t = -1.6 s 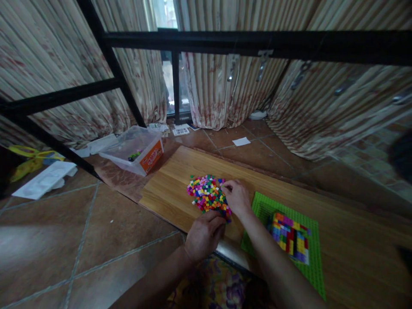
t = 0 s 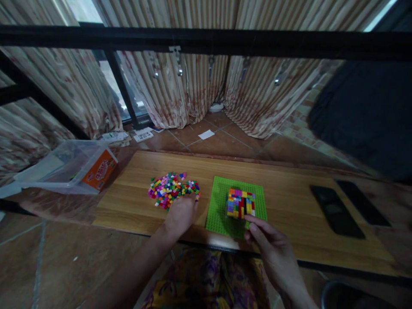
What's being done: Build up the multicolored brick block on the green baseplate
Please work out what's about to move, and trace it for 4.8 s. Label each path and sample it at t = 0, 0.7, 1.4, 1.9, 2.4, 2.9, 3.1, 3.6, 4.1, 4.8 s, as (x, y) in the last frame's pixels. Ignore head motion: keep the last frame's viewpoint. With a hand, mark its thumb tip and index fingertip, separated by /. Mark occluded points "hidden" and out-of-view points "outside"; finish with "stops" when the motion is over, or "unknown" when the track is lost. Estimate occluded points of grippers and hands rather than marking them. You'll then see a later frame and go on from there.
left hand: (195, 203)/(196, 205) (234, 202)/(236, 196) (251, 198)/(254, 196) (246, 192)/(245, 186) (180, 211)/(184, 207) (189, 221)/(190, 213) (187, 219)/(190, 214) (187, 220)/(190, 220) (187, 220)/(190, 221) (186, 219)/(189, 218)
right hand: (251, 226)/(245, 218) (256, 203)/(255, 201) (255, 202)/(256, 197) (264, 205)/(265, 199) (261, 226)/(260, 221) (206, 214)/(201, 210) (199, 200)/(194, 198) (188, 178)/(183, 174) (191, 181)/(183, 181) (179, 184)/(178, 185)

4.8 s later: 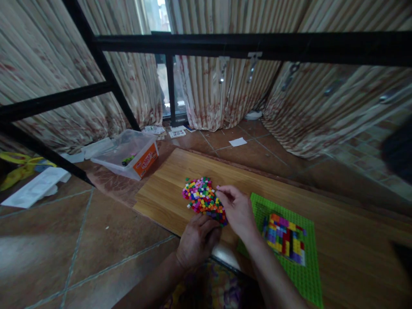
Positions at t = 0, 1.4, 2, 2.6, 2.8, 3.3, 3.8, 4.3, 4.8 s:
left hand: (218, 231)/(221, 230) (290, 246)/(297, 234) (293, 251)/(291, 237) (264, 246)/(267, 233) (200, 211)/(205, 208) (183, 197)/(186, 191) (187, 193)/(187, 189) (181, 198)/(184, 194) (184, 197)/(190, 193)
right hand: (218, 192)/(215, 192) (313, 240)/(309, 236) (300, 228)/(298, 223) (309, 239)/(308, 234) unknown

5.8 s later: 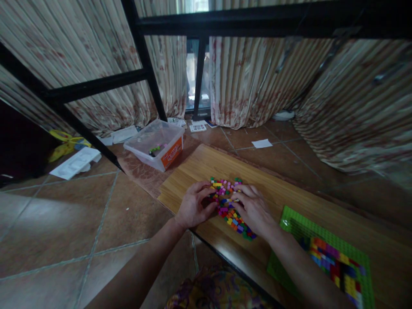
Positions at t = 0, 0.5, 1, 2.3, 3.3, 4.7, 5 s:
small pale yellow brick: hidden (229, 196) (240, 208) hidden hidden hidden hidden
small blue brick: hidden hidden hidden (244, 221) (340, 293) (339, 260) (339, 260)
left hand: (217, 204)/(218, 193) (227, 198)/(230, 198) (243, 208)/(242, 214) (253, 226)/(246, 216) (349, 301)/(353, 299) (325, 288)/(347, 256) (323, 285)/(341, 257)
right hand: (234, 202)/(231, 202) (236, 199)/(232, 197) (243, 206)/(239, 209) (255, 211)/(251, 210) outside/(342, 294) (380, 269)/(360, 254) (349, 253)/(337, 243)

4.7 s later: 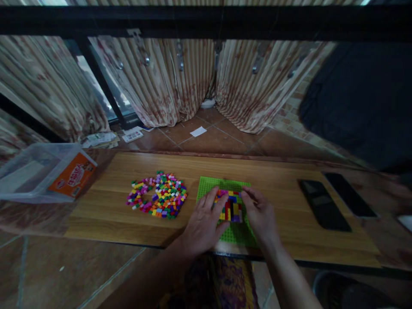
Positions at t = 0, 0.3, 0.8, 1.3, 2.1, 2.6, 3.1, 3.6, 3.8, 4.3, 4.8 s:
small purple brick: hidden hidden hidden hidden hidden hidden hidden (201, 211) (232, 202) (227, 198) hidden
left hand: (226, 224)/(228, 195) (226, 223)/(228, 197) (230, 225)/(229, 197) (164, 219)/(162, 202) (148, 220)/(148, 208) (147, 221)/(148, 209) (147, 220)/(147, 209) (149, 218)/(146, 205) (185, 220)/(188, 206) (221, 217)/(225, 200) (228, 219)/(232, 202)
right hand: (243, 193)/(241, 189) (231, 192)/(231, 189) (229, 193)/(231, 191) (230, 195)/(233, 189) (157, 201)/(153, 201) (159, 198)/(159, 202) (152, 195)/(152, 198) (204, 212)/(203, 211) (235, 204)/(233, 203) (233, 199)/(231, 200) unknown

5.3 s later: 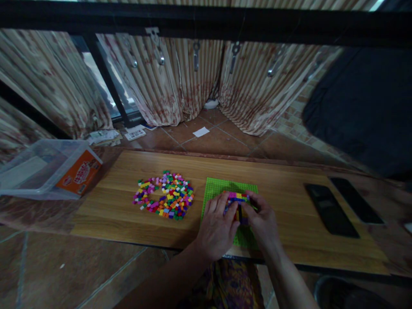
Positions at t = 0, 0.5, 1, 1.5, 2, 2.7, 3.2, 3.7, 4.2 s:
left hand: (237, 222)/(239, 204) (236, 226)/(237, 204) (193, 222)/(195, 205) (168, 216)/(170, 208) (173, 208)/(176, 207) (218, 204)/(223, 204) (225, 202)/(231, 198) (231, 199)/(237, 200) (226, 198)/(230, 187)
right hand: (243, 201)/(245, 192) (244, 202)/(245, 192) (244, 197)/(245, 192) (251, 203)/(249, 198) stops

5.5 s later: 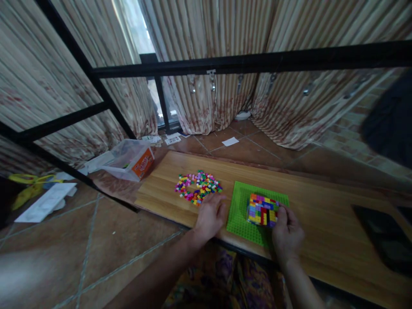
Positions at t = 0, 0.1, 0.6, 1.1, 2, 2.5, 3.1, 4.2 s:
left hand: (223, 204)/(228, 199) (205, 202)/(210, 198) (196, 192)/(198, 192) (213, 193)/(216, 194) (260, 204)/(261, 204) (258, 203)/(258, 204) (263, 204)/(262, 205) (258, 207)/(261, 207)

